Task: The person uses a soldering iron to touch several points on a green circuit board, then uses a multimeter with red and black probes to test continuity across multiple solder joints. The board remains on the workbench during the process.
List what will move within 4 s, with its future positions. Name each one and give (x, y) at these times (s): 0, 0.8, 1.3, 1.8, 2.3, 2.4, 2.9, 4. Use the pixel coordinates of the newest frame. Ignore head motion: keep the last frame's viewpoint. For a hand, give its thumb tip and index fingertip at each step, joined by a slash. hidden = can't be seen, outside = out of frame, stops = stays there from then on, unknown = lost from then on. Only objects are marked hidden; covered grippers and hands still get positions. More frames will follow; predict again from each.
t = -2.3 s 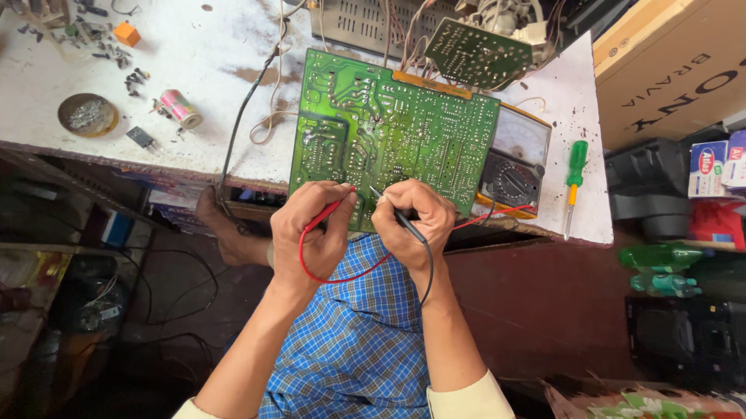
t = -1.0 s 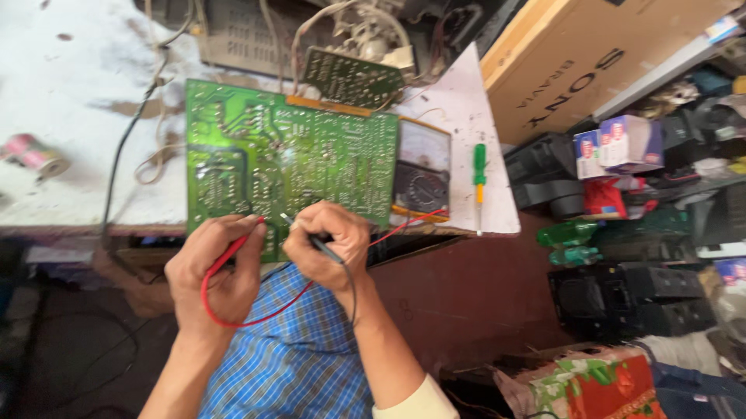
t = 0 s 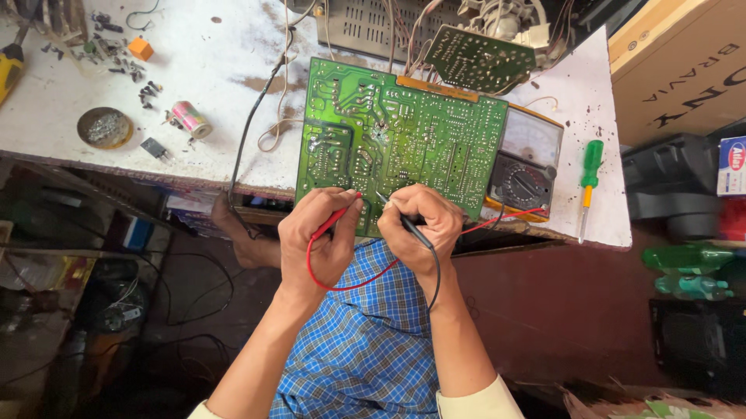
black multimeter probe: (409, 225) (402, 220) (397, 213) (390, 217) (391, 218) (391, 216) (397, 215) (401, 218)
right hand: (389, 201)/(406, 215) (382, 200)/(395, 209) (375, 193)/(388, 199) (368, 197)/(384, 201) (369, 197)/(386, 204) (369, 198)/(386, 204) (374, 193)/(391, 204) (379, 196)/(391, 205)

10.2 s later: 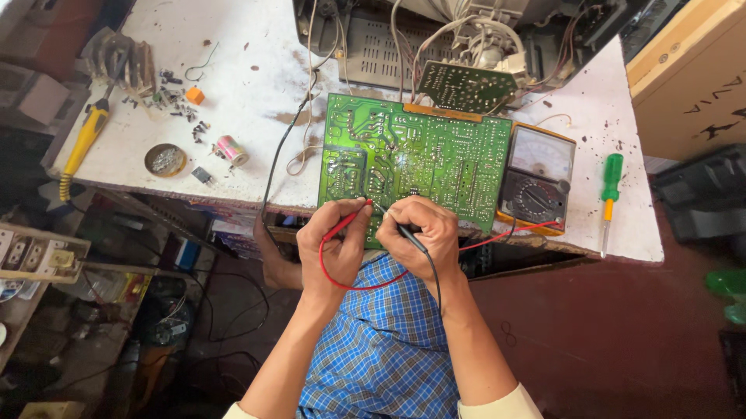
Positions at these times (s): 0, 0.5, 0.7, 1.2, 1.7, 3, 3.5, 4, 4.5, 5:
red multimeter probe: (345, 221) (346, 221) (346, 220) (375, 293) (395, 361) (411, 353) (411, 352) (407, 314) (426, 277) (425, 285)
black multimeter probe: (407, 233) (405, 233) (404, 234) (472, 277) (494, 309) (443, 230) (467, 267) (456, 312) (465, 293) (462, 299)
left hand: (367, 209)/(361, 206) (368, 209)/(362, 206) (367, 208)/(361, 205) (389, 281)/(382, 266) (409, 360)/(402, 338) (420, 358)/(406, 360) (420, 358)/(409, 359) (401, 322)/(386, 305) (396, 374)/(380, 375) (377, 350)/(368, 348)
right hand: (384, 215)/(398, 223) (385, 214)/(397, 222) (384, 213)/(395, 219) (455, 261)/(463, 256) (479, 302)/(486, 292) (427, 213)/(436, 213) (445, 253)/(444, 248) (434, 317)/(432, 302) (442, 292)/(446, 282) (447, 297)/(451, 285)

